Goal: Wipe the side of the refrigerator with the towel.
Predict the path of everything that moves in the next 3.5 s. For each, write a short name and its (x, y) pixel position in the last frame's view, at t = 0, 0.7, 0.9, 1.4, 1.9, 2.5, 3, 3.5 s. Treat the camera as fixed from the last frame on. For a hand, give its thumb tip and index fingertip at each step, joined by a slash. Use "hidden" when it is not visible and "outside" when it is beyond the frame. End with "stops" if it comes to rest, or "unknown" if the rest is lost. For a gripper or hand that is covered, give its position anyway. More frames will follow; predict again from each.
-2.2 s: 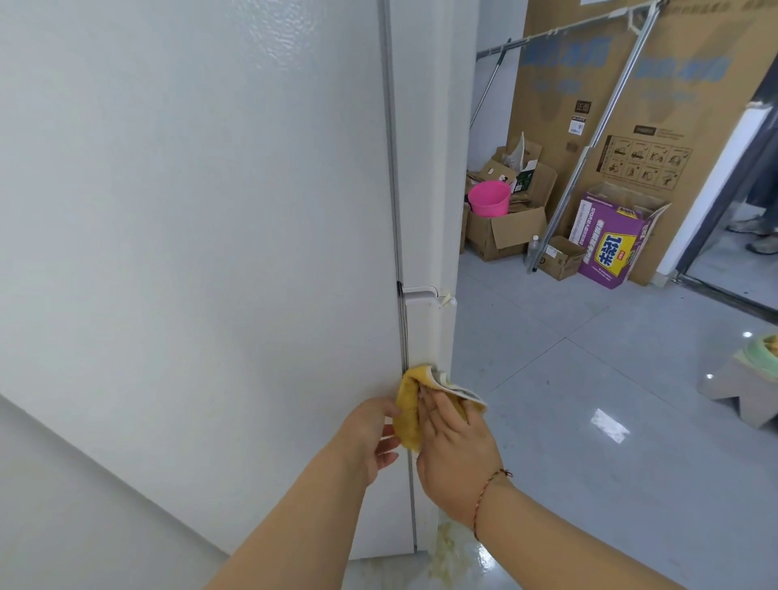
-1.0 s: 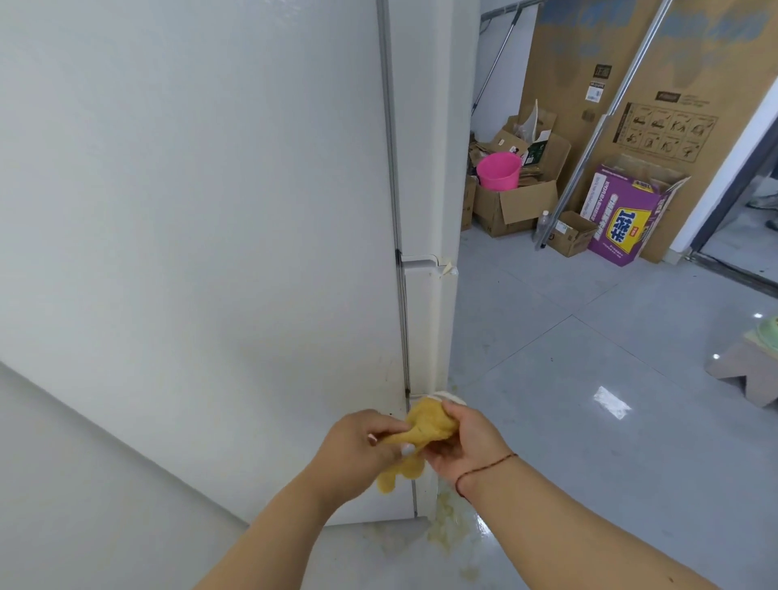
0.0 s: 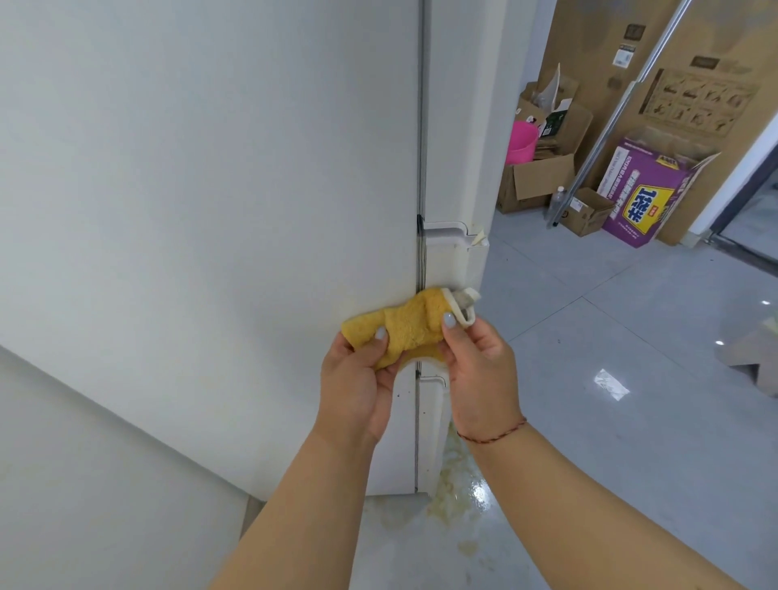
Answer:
yellow towel with white trim: (410, 326) (411, 403) (414, 415) (416, 388) (415, 408) (415, 448) (420, 508) (420, 511)
left hand: (386, 332)/(388, 315) (402, 411)/(414, 401) (407, 431)/(420, 416) (395, 395)/(411, 378) (396, 421)/(411, 401) (398, 454)/(409, 444) (401, 496)/(401, 498) (410, 509)/(406, 507)
right hand: (443, 305)/(432, 298) (429, 401)/(423, 390) (425, 422)/(416, 409) (426, 414)/(422, 371) (424, 437)/(419, 400) (424, 451)/(423, 458) (439, 504)/(439, 502) (442, 488)/(424, 498)

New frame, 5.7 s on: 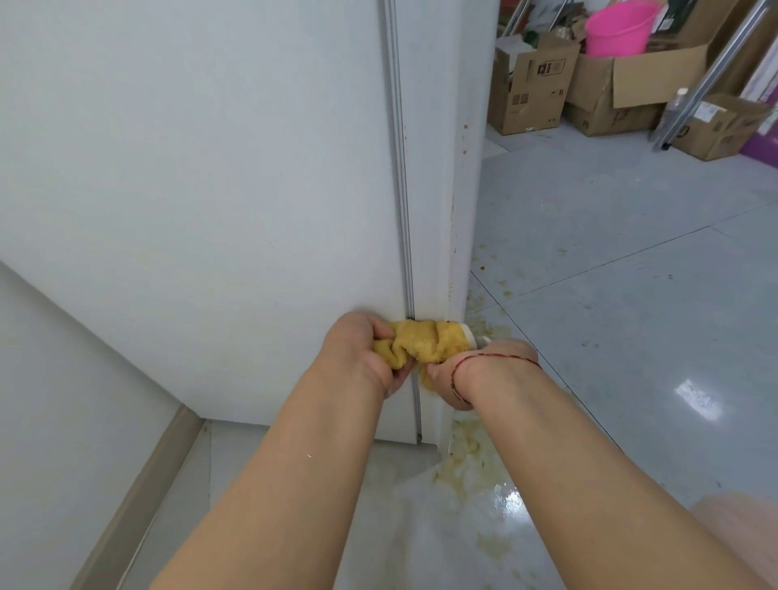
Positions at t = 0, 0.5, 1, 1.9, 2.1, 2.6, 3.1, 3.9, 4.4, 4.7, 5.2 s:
yellow towel with white trim: hidden (421, 274) (420, 229) outside outside outside hidden hidden hidden hidden hidden

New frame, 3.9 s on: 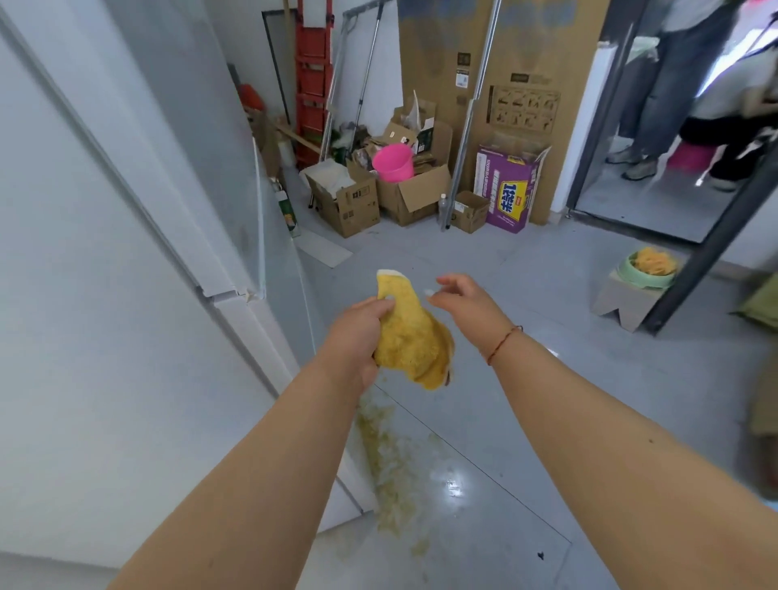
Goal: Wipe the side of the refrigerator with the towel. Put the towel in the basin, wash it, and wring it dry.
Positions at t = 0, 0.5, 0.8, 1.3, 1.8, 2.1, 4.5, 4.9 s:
yellow towel with white trim: (412, 333) (620, 310) outside outside outside outside outside outside
left hand: (395, 299)/(402, 301) (580, 279)/(606, 296) (692, 320)/(715, 324) outside outside outside outside unknown
right hand: (425, 292)/(435, 280) (626, 269)/(646, 276) outside outside outside outside outside outside

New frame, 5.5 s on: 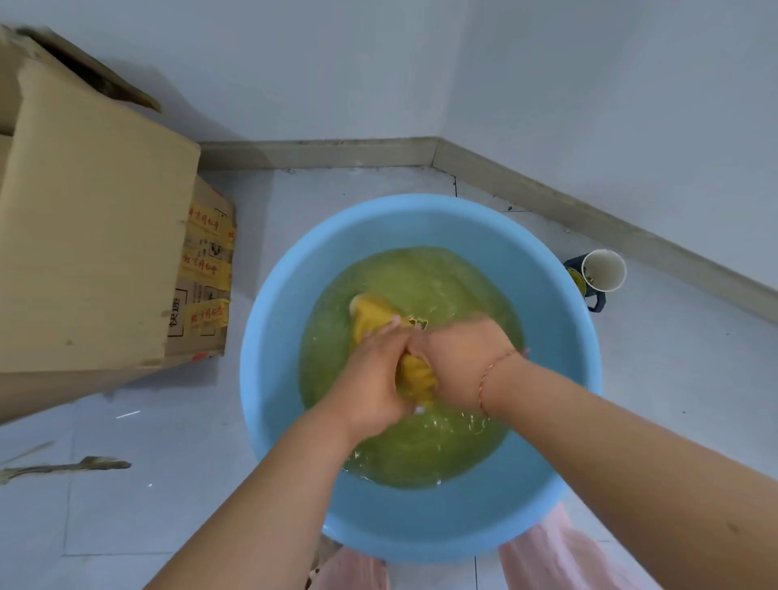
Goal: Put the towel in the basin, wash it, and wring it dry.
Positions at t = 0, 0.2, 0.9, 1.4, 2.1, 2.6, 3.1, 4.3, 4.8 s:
yellow towel with white trim: (401, 353) (429, 308) (421, 337) (415, 360) (457, 394) (459, 433) hidden (448, 356) hidden
left hand: (429, 407)/(442, 336) (430, 351)/(419, 325) (372, 301)/(414, 312) (444, 314)/(424, 313) (374, 255)/(417, 270) (516, 302)/(452, 329) (405, 337)/(401, 334) (450, 267)/(440, 312) unknown
right hand: (426, 371)/(408, 357) (448, 328)/(441, 298) unknown

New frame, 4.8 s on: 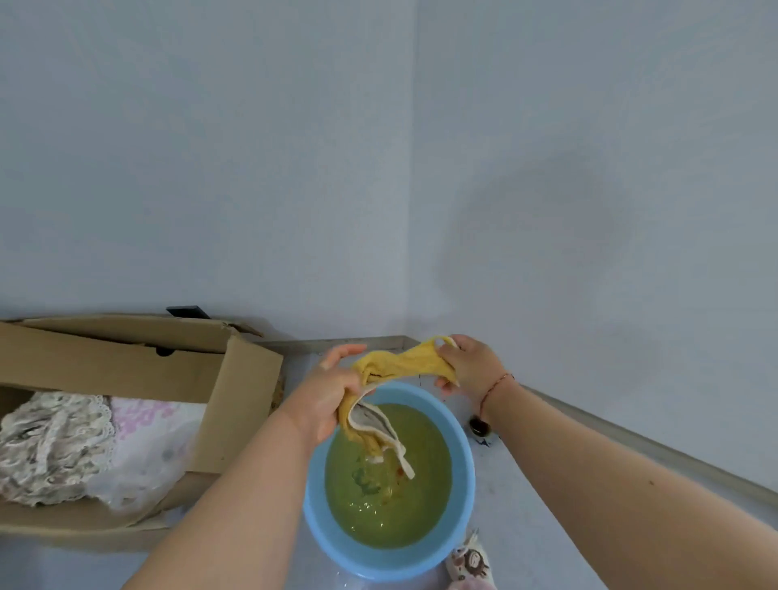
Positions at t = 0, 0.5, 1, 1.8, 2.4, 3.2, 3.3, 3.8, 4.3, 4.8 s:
yellow towel with white trim: (383, 383) (418, 305) (389, 388) hidden hidden hidden hidden hidden hidden hidden
left hand: (361, 393)/(371, 355) (421, 319)/(415, 285) (420, 350)/(364, 344) unknown
right hand: (436, 342)/(432, 357) (409, 294)/(408, 268) (432, 396)/(460, 378) unknown

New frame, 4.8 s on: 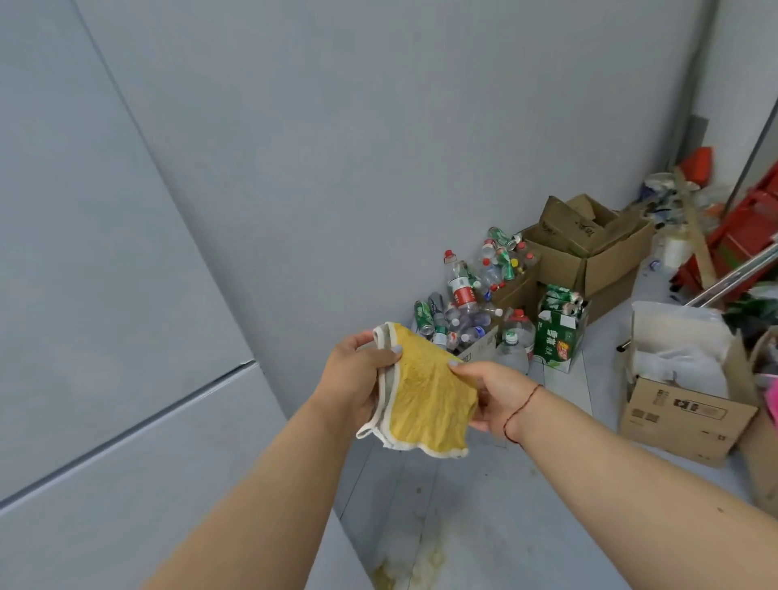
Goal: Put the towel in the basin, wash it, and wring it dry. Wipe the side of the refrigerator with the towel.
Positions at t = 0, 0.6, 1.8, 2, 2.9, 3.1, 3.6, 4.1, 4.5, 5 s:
yellow towel with white trim: (423, 393) (437, 286) (297, 243) (289, 242) (186, 212) (143, 127) outside outside outside outside
left hand: (403, 356)/(391, 339) (410, 284)/(398, 285) (256, 230)/(250, 226) (269, 235)/(263, 234) (134, 118)/(132, 126) (75, 49)/(63, 70) outside outside outside outside
right hand: (443, 370)/(445, 381) (441, 240)/(431, 254) (292, 221)/(274, 223) (280, 214)/(258, 224) (205, 237)/(150, 200) (146, 147)/(100, 92) outside outside outside outside

